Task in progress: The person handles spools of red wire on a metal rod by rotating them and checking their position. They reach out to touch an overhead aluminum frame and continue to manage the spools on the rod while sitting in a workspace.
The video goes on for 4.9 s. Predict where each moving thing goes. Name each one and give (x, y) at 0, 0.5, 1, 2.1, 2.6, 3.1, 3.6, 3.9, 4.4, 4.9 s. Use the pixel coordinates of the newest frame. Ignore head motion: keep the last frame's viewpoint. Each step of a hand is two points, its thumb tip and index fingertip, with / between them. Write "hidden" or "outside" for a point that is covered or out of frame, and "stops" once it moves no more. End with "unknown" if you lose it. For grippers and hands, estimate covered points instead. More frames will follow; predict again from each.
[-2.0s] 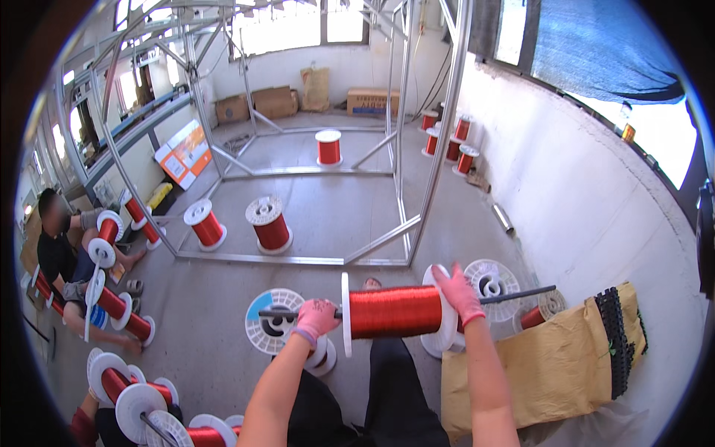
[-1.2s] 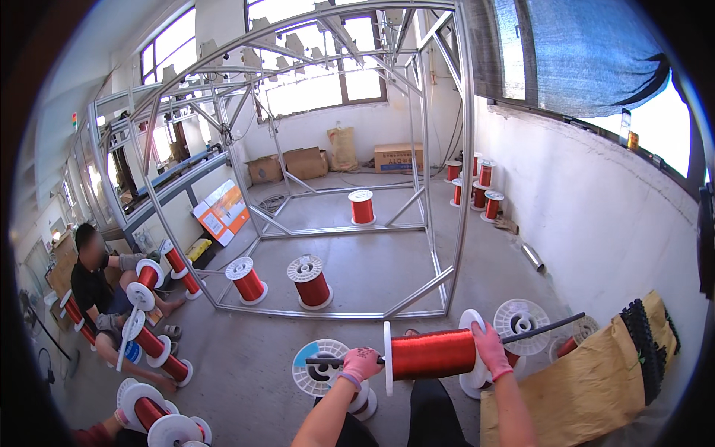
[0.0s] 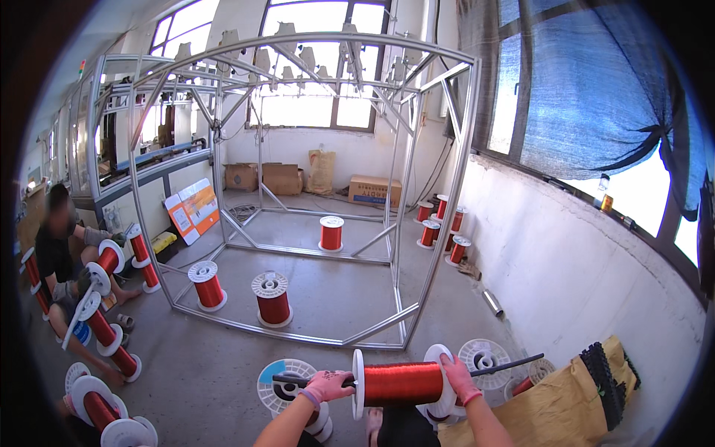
dark metal rod: (411, 380) (407, 386) (443, 367) hidden hidden hidden hidden hidden hidden hidden
left hand: (354, 389)/(350, 377) (360, 402)/(353, 396) (364, 404)/(355, 393) (353, 394)/(351, 386) (355, 395)/(350, 391) (356, 393)/(350, 389) (355, 393)/(352, 387) (353, 393)/(351, 389) (353, 400)/(352, 393) (353, 371)/(347, 372)
right hand: (444, 355)/(444, 356) (442, 363)/(449, 367) (420, 167)/(422, 176) (414, 119)/(419, 114) (411, 113)/(413, 112) (412, 114)/(416, 116) (407, 110)/(409, 112) (408, 111)/(410, 115) (408, 116)/(413, 117) (410, 124)/(412, 123)

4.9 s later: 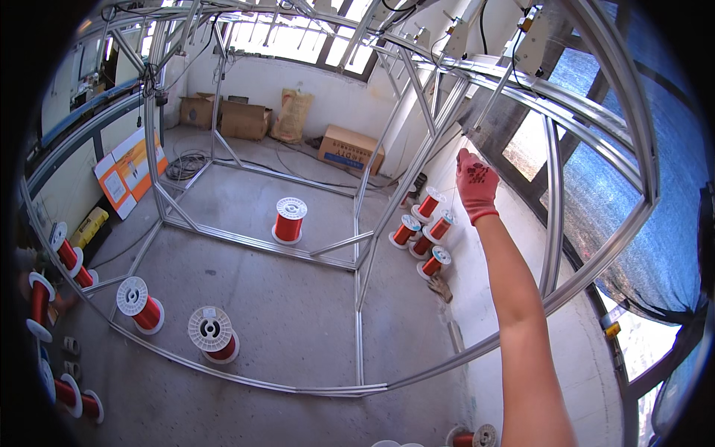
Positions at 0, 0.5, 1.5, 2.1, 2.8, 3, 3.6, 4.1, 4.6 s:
right hand: (459, 161)/(464, 160) (451, 192)/(461, 183) outside outside outside outside outside outside outside

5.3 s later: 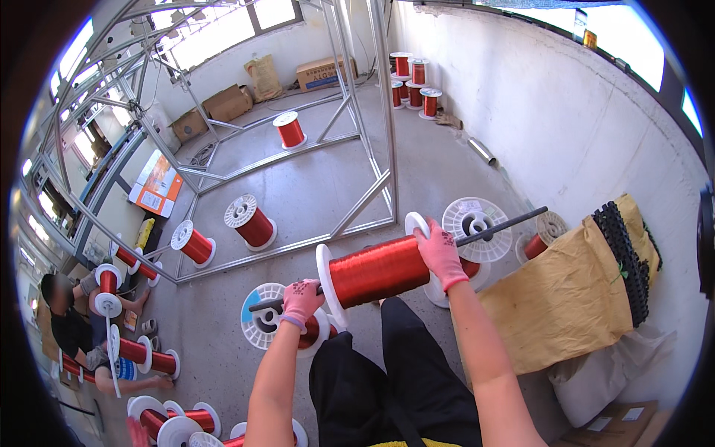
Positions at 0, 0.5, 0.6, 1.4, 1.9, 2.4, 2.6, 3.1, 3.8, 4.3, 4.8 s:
white spool of red wire: (379, 272) (395, 271) (397, 271) (392, 268) (402, 263) (393, 264) (394, 268) (391, 265) (394, 268) (397, 268) (406, 266)
right hand: (418, 229)/(427, 224) (447, 320)/(450, 313) (462, 349)/(465, 345) (446, 271)/(452, 264) (323, 385)/(351, 383) (410, 307)/(414, 297) (441, 213)/(459, 199) (470, 316)/(471, 316) (416, 209)/(437, 210) (425, 217)/(442, 219) (457, 342)/(463, 338)

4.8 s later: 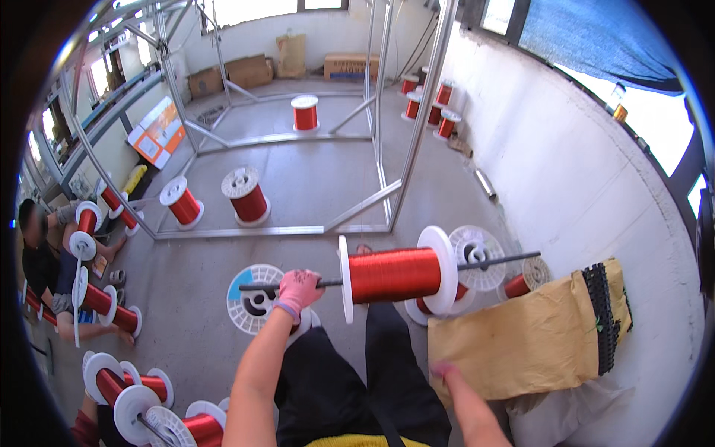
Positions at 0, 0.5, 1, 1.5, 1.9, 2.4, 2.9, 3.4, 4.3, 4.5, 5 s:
right hand: (429, 359)/(434, 355) (472, 280)/(468, 279) (438, 247)/(449, 241) (448, 329)/(448, 334) (454, 217)/(460, 212) (433, 351)/(439, 343) (474, 278)/(471, 273) (431, 236)/(443, 238) (460, 219)/(472, 211) (432, 204)/(451, 202) (434, 353)/(439, 344)

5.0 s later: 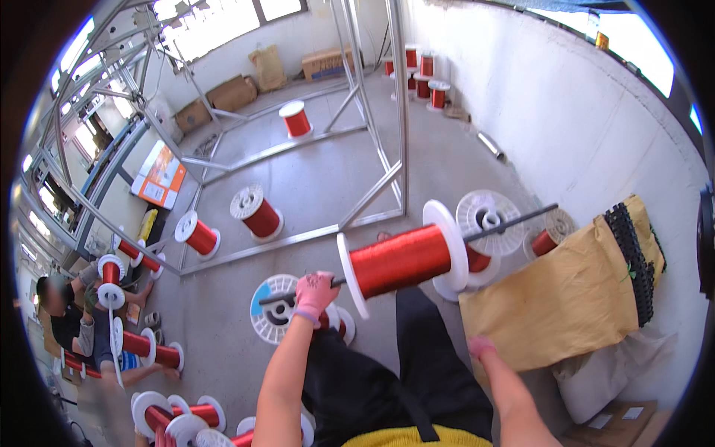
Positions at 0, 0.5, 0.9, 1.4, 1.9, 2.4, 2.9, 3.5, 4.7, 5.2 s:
right hand: (467, 329)/(471, 319) (487, 222)/(487, 213) (428, 209)/(442, 207) (476, 331)/(476, 330) (431, 184)/(448, 172) (473, 337)/(474, 335) (476, 220)/(474, 218) (461, 335)/(463, 327) (467, 353)/(470, 345) (496, 250)/(488, 250)

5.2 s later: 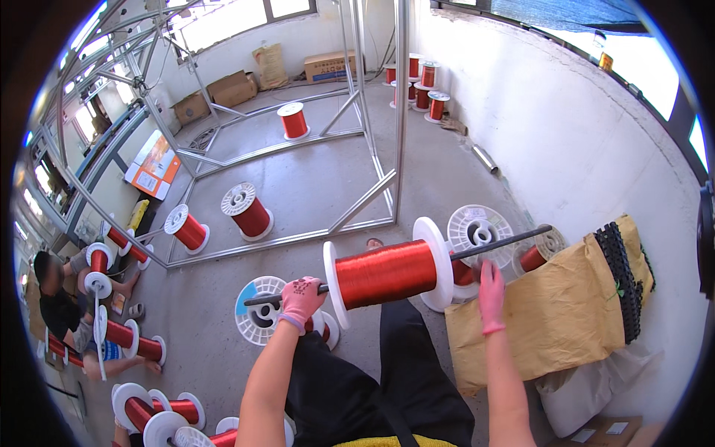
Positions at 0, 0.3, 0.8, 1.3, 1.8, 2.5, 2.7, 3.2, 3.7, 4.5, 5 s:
right hand: (487, 264)/(479, 263) (418, 205)/(437, 198) (448, 357)/(450, 352) (458, 229)/(464, 216) (442, 326)/(448, 315) (437, 215)/(452, 204) (418, 216)/(436, 212) (458, 371)/(458, 365) (435, 208)/(452, 200) (477, 304)/(477, 301) (414, 195)/(436, 189)

